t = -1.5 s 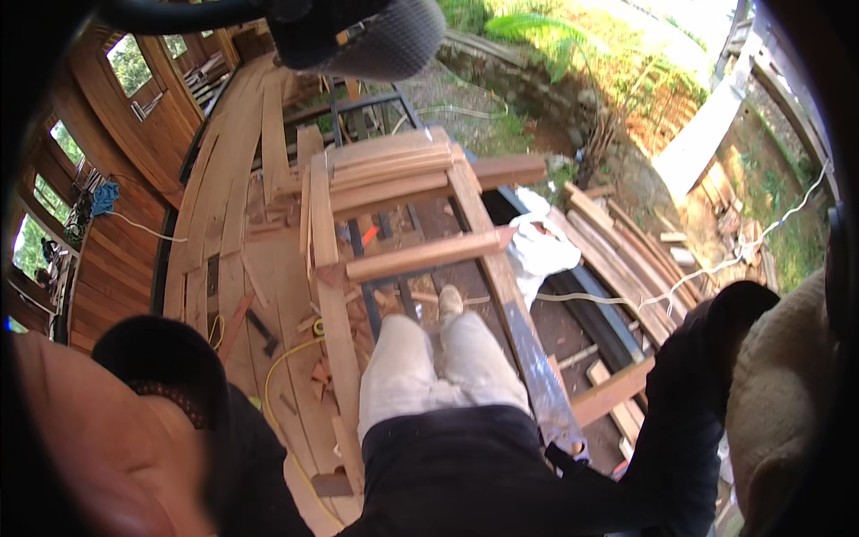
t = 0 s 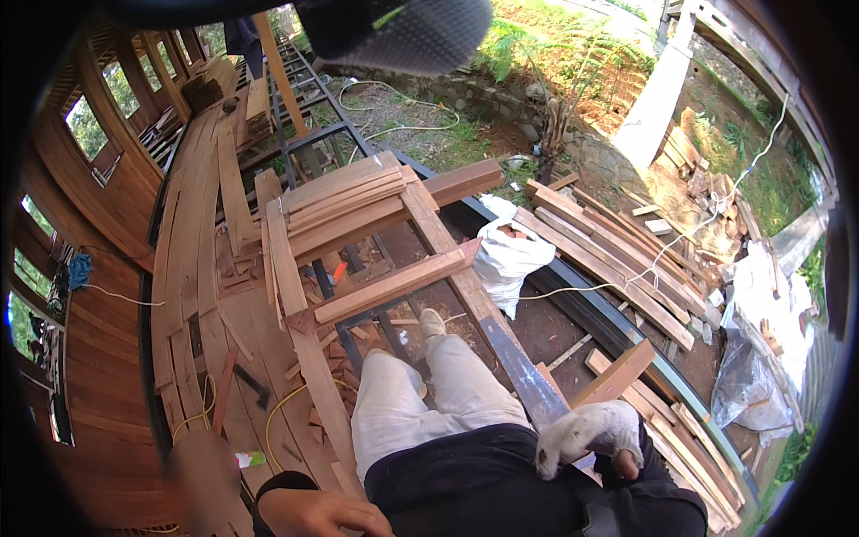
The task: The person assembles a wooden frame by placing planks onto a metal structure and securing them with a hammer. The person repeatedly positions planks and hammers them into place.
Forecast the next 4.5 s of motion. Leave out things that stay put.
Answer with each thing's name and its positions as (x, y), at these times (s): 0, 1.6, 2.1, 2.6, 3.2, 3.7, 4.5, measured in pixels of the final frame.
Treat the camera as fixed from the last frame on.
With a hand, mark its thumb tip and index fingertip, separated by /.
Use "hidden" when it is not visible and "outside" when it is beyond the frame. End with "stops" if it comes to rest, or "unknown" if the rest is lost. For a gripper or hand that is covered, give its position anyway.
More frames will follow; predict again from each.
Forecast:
left hand: outside (337, 480)/(339, 457) (305, 478)/(301, 449) (302, 473)/(300, 451) (348, 486)/(342, 463) (320, 489)/(413, 479) (586, 412)/(583, 431)
right hand: (616, 474)/(551, 460) (560, 490)/(515, 468) (566, 460)/(538, 447) (567, 452)/(549, 444) (538, 356)/(536, 342) (535, 359)/(532, 345) (589, 328)/(594, 312)

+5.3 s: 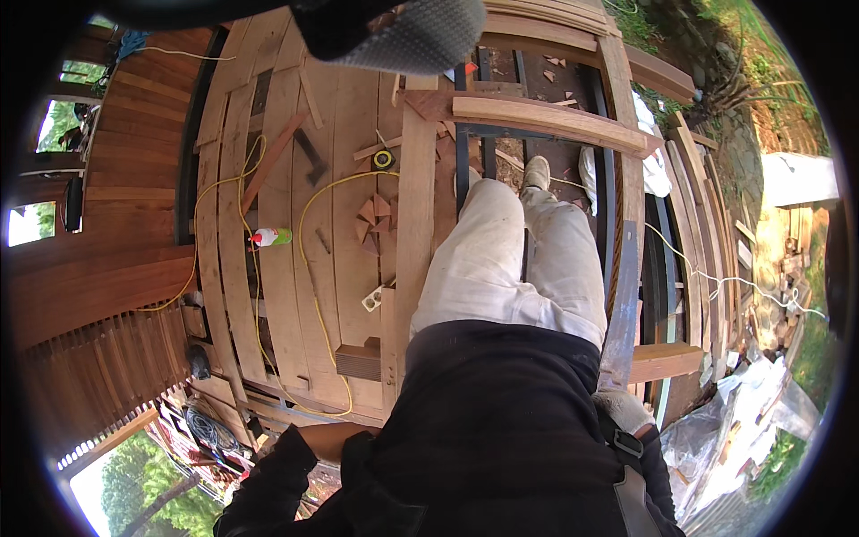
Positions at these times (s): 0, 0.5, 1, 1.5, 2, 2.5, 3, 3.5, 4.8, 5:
left hand: (367, 456)/(384, 444) (333, 376)/(340, 366) (360, 271)/(352, 259) (358, 341)/(371, 336) (376, 365)/(373, 364) (345, 413)/(384, 402) (423, 298)/(422, 297) (591, 468)/(622, 459) outside outside
right hand: (597, 408)/(591, 401) (616, 410)/(614, 402) (486, 323)/(446, 290) (350, 289)/(347, 300) (288, 287)/(300, 296) (249, 242)/(261, 259) (476, 272)/(479, 284) (459, 255)/(462, 254) (515, 279)/(515, 286) (529, 295)/(529, 301)

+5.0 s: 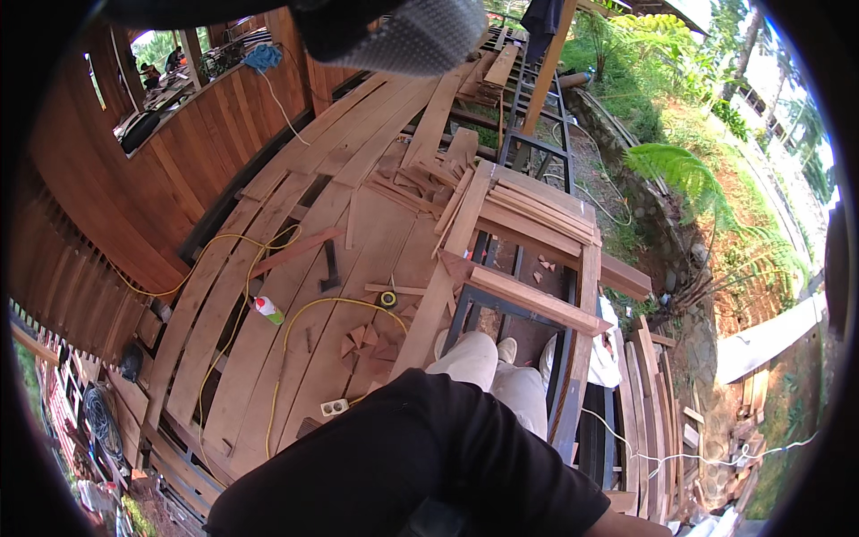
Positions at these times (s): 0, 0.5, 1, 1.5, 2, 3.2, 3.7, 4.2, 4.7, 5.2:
hand saw with reddish wooden handle: (566, 423) (566, 423) (566, 423) (556, 461) (554, 466) (560, 455) (598, 442) (631, 381) (599, 362) (603, 371)
short light-brown wooden beam: (536, 299) (536, 299) (536, 299) (536, 299) (536, 299) (536, 299) (536, 299) (522, 295) stops
left hand: outside (551, 491)/(559, 494) (445, 405)/(446, 406) (436, 394)/(436, 391) (409, 364)/(415, 346) (406, 375)/(417, 349) (494, 326)/(501, 305) (568, 330)/(574, 311) (573, 313)/(568, 310) (570, 311)/(566, 307)
right hand: (489, 419)/(487, 427) (542, 442)/(555, 427) (521, 510)/(541, 498) (516, 519)/(544, 505) (514, 521)/(542, 508) (513, 531)/(542, 508) (541, 512)/(572, 491) (601, 431)/(609, 429) (567, 429)/(576, 423) (568, 443)/(580, 432)

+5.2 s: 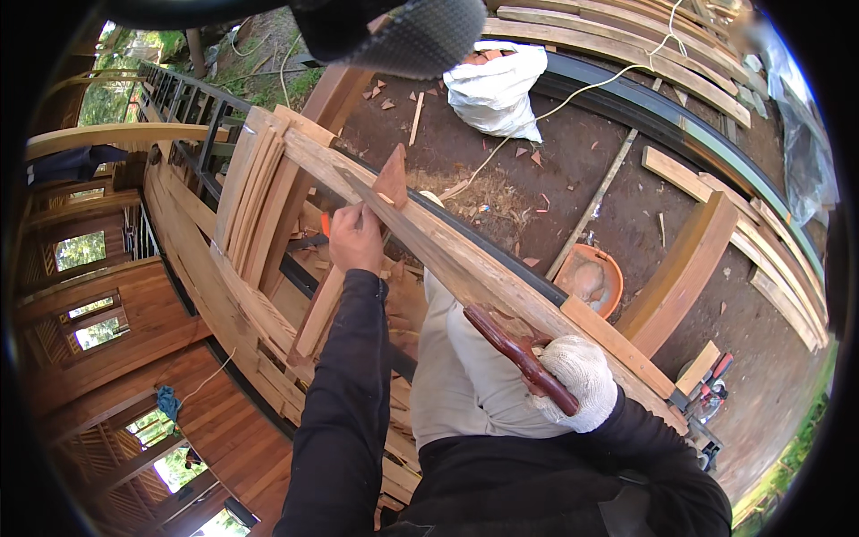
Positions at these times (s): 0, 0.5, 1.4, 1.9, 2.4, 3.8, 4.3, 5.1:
hand saw with reddish wooden handle: (446, 275) (452, 286) (440, 272) (440, 270) (452, 280) (418, 248) (385, 220) (405, 231)
right hand: (530, 395)/(528, 369) (536, 406)/(538, 378) (525, 394)/(525, 371) (518, 390)/(521, 370) (527, 396)/(530, 377) (490, 365)/(495, 344) (461, 337)/(467, 319) (487, 342)/(493, 328)

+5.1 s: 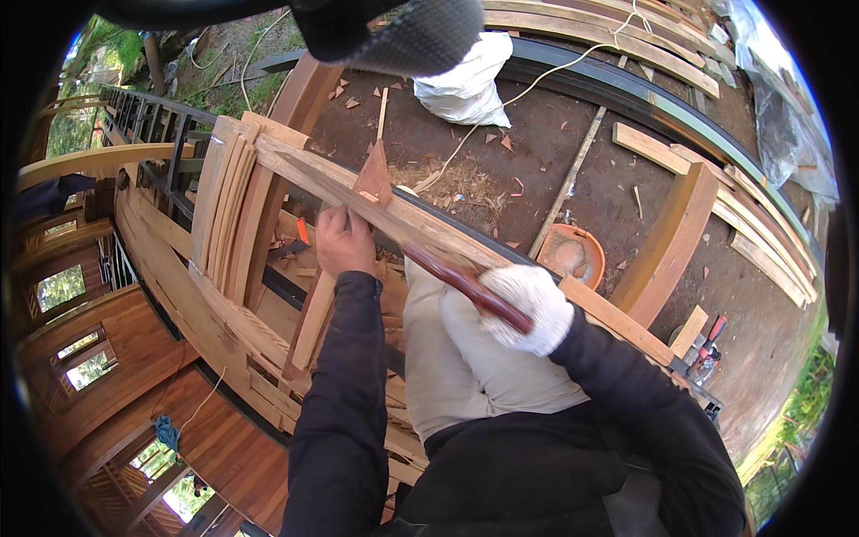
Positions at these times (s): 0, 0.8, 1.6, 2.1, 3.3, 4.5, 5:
hand saw with reddish wooden handle: (393, 231) (394, 242) (367, 213) (397, 236) (377, 221) (362, 206) (388, 229)
left hand: (352, 209)/(349, 208) (367, 229)/(346, 214) (375, 220)/(352, 202) (371, 225)/(349, 205) (368, 227)/(346, 208) stops
right hand: (490, 333)/(495, 318) (483, 344)/(488, 321) (474, 314)/(475, 297) (491, 336)/(496, 320) (465, 317)/(466, 302) (449, 303)/(456, 288) (476, 327)/(481, 315)

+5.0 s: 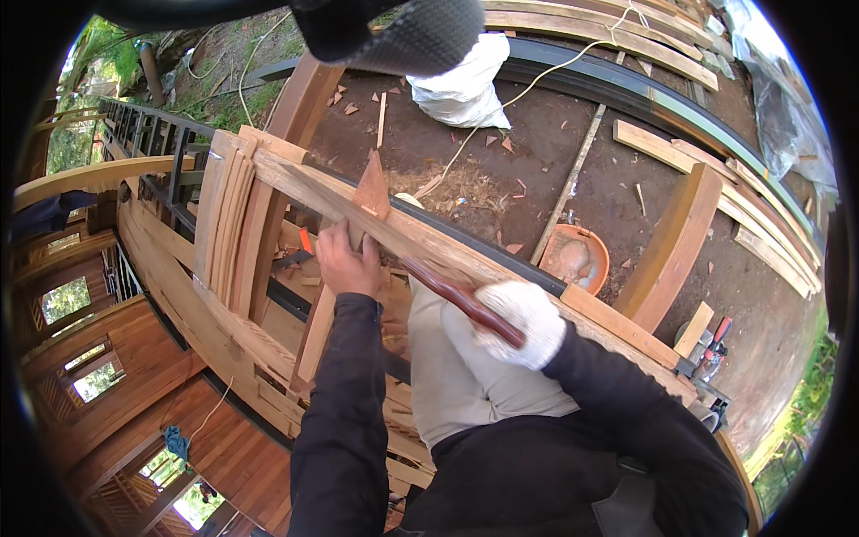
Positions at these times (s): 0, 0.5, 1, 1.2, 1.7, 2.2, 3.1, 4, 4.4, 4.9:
hand saw with reddish wooden handle: (393, 242) (431, 264) (400, 245) (367, 224) (388, 225) (369, 209) (640, 191) (667, 321) stops
short light-brown wooden beam: (325, 302) (325, 303) (325, 304) (324, 305) (327, 292) (328, 293) (322, 298) (348, 248) (343, 258) (358, 277)
left hand: (368, 238)/(346, 218) (368, 237)/(345, 218) (368, 237)/(346, 219) (369, 236)/(347, 217) (371, 223)/(351, 207) (374, 223)/(351, 206) (371, 211)/(346, 199) (339, 302)/(315, 288) (341, 286)/(323, 282) (346, 298)/(337, 293)
right hand: (483, 340)/(488, 328) (504, 349)/(506, 335) (480, 333)/(488, 320) (448, 314)/(455, 299) (472, 319)/(477, 308) (456, 303)/(465, 291) (657, 312)/(666, 301) (650, 405)/(655, 392) (651, 387)/(655, 370) (612, 370)/(609, 345)

